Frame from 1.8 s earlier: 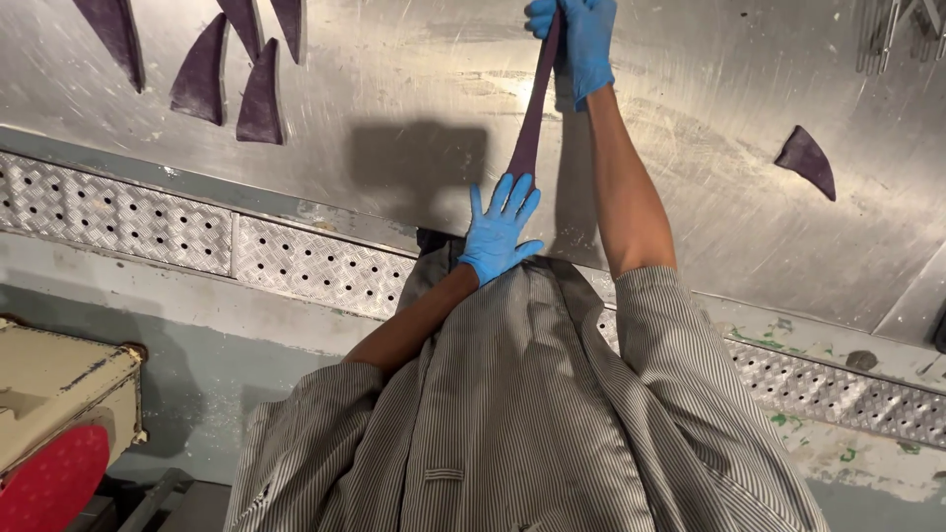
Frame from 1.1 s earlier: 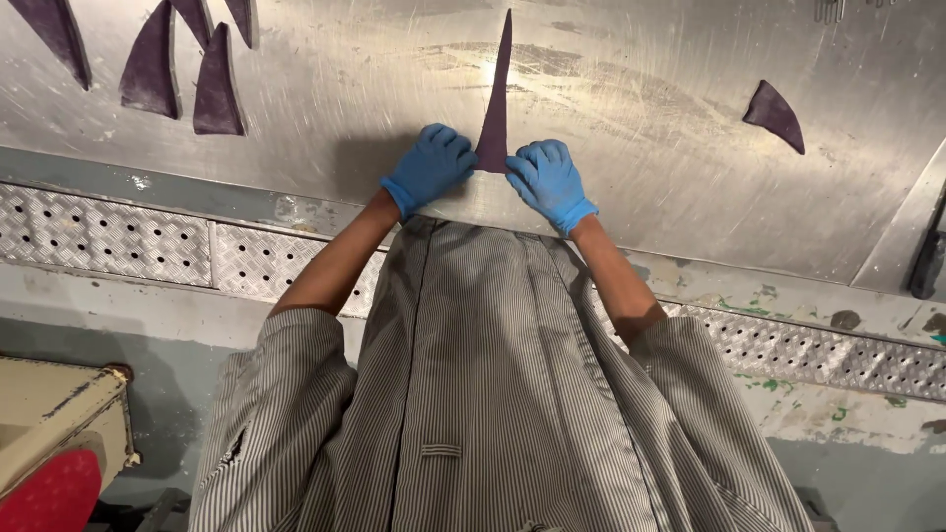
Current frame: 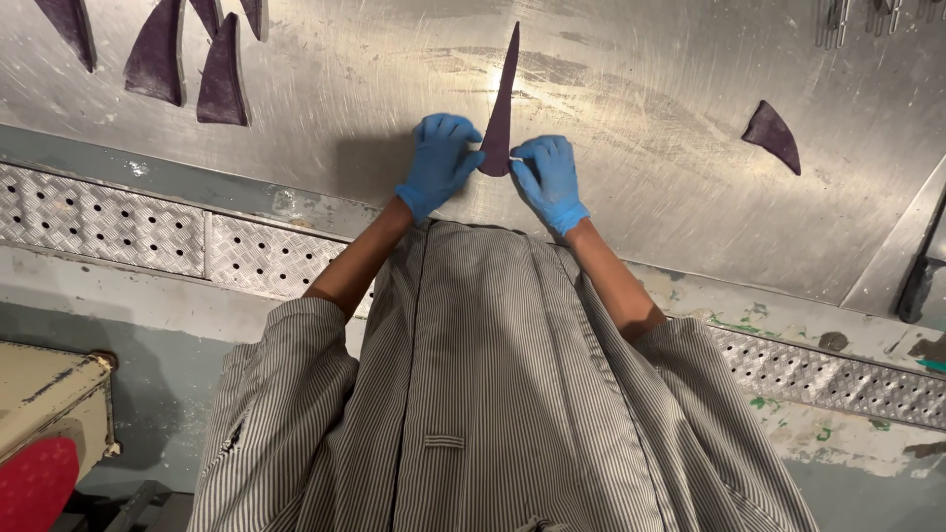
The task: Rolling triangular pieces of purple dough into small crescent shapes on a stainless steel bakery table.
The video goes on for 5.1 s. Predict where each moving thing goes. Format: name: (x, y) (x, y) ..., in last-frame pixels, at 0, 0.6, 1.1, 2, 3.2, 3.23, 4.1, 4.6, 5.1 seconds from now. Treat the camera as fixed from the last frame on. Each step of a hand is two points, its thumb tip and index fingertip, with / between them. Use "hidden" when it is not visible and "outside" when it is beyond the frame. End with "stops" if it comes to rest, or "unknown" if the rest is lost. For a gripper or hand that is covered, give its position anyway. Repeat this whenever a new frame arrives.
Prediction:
purple dough triangle: (500, 124) (501, 121) (500, 119) (499, 117) (494, 128) (494, 128) (507, 115) (524, 167) (534, 237)
left hand: (480, 162)/(475, 146) (489, 175)/(482, 160) (491, 162)/(483, 142) (487, 158)/(483, 145) (491, 151)/(489, 129) (491, 152)/(489, 128) (493, 121)/(503, 114) (504, 178)/(521, 157) (517, 246)/(536, 223)
right hand: (513, 166)/(518, 155) (493, 177)/(506, 161) (492, 173)/(503, 154) (492, 162)/(496, 144) (491, 153)/(497, 129) (491, 151)/(496, 128) (510, 128)/(520, 75) (531, 184)/(545, 121) (541, 258)/(568, 202)

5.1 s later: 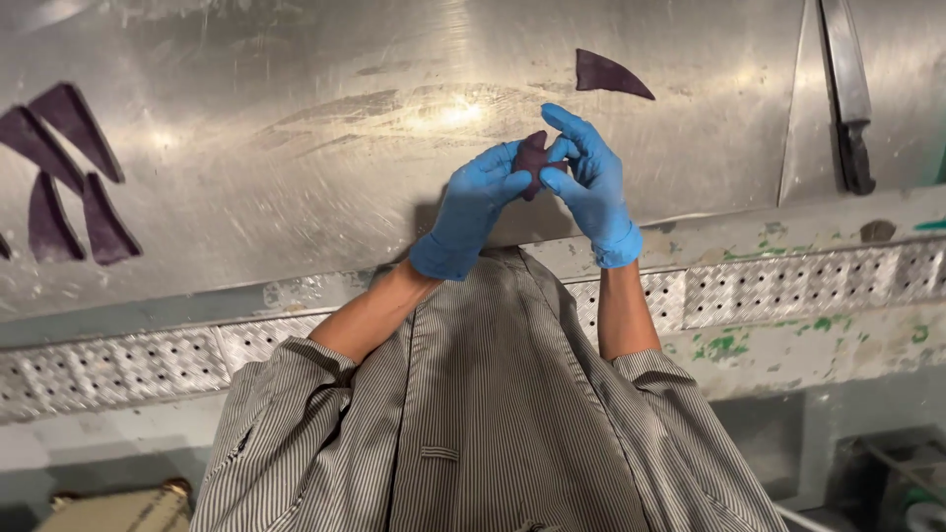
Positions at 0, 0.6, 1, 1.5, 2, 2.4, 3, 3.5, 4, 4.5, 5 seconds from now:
purple dough triangle: (532, 161) (588, 249) (631, 324) (672, 415) (741, 430) (813, 415) (872, 336) (882, 303) (880, 278) hidden hidden
purple dough triangle: (608, 74) (608, 74) (608, 74) (608, 74) (608, 74) (608, 74) (608, 74) (608, 74) (608, 74) (608, 74) (399, 193)
left hand: (519, 176)/(531, 153) (582, 270)/(606, 248) (613, 346)/(644, 317) (660, 423)/(687, 400) (729, 435)/(751, 420) (802, 407)/(810, 402) (889, 326)/(895, 309) (880, 287)/(896, 284) (885, 267)/(912, 251) (625, 270)/(594, 235) (429, 295)/(411, 281)
right hand: (545, 177)/(548, 114) (598, 267)/(625, 210) (633, 351)/(687, 309) (674, 437)/(732, 428) (738, 450)/(777, 446) (826, 441)/(859, 427) (889, 346)/(865, 333) (893, 297)/(870, 315) (887, 287)/(868, 306) (763, 259)/(761, 242) (426, 208)/(408, 194)

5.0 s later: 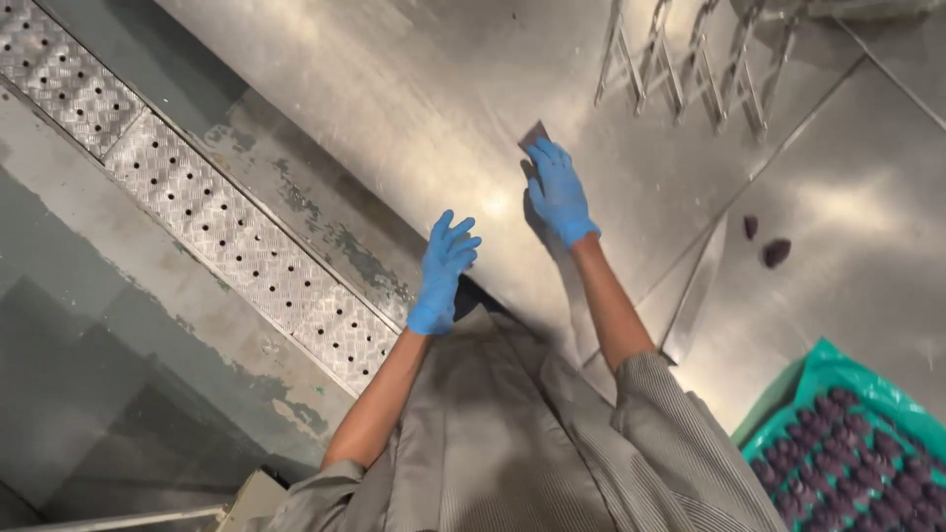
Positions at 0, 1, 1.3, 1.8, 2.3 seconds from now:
purple dough triangle: (535, 142) (447, 13) (473, 45) (482, 30) (483, 23)
left hand: (468, 248)/(458, 223) (477, 154)/(489, 156) (478, 159)/(486, 158) (458, 139)/(474, 140) (467, 209)/(476, 176)
right hand: (532, 176)/(530, 150) (467, 166)/(474, 157) (509, 163)/(478, 160) (531, 131)/(524, 123) (502, 121)/(497, 118)

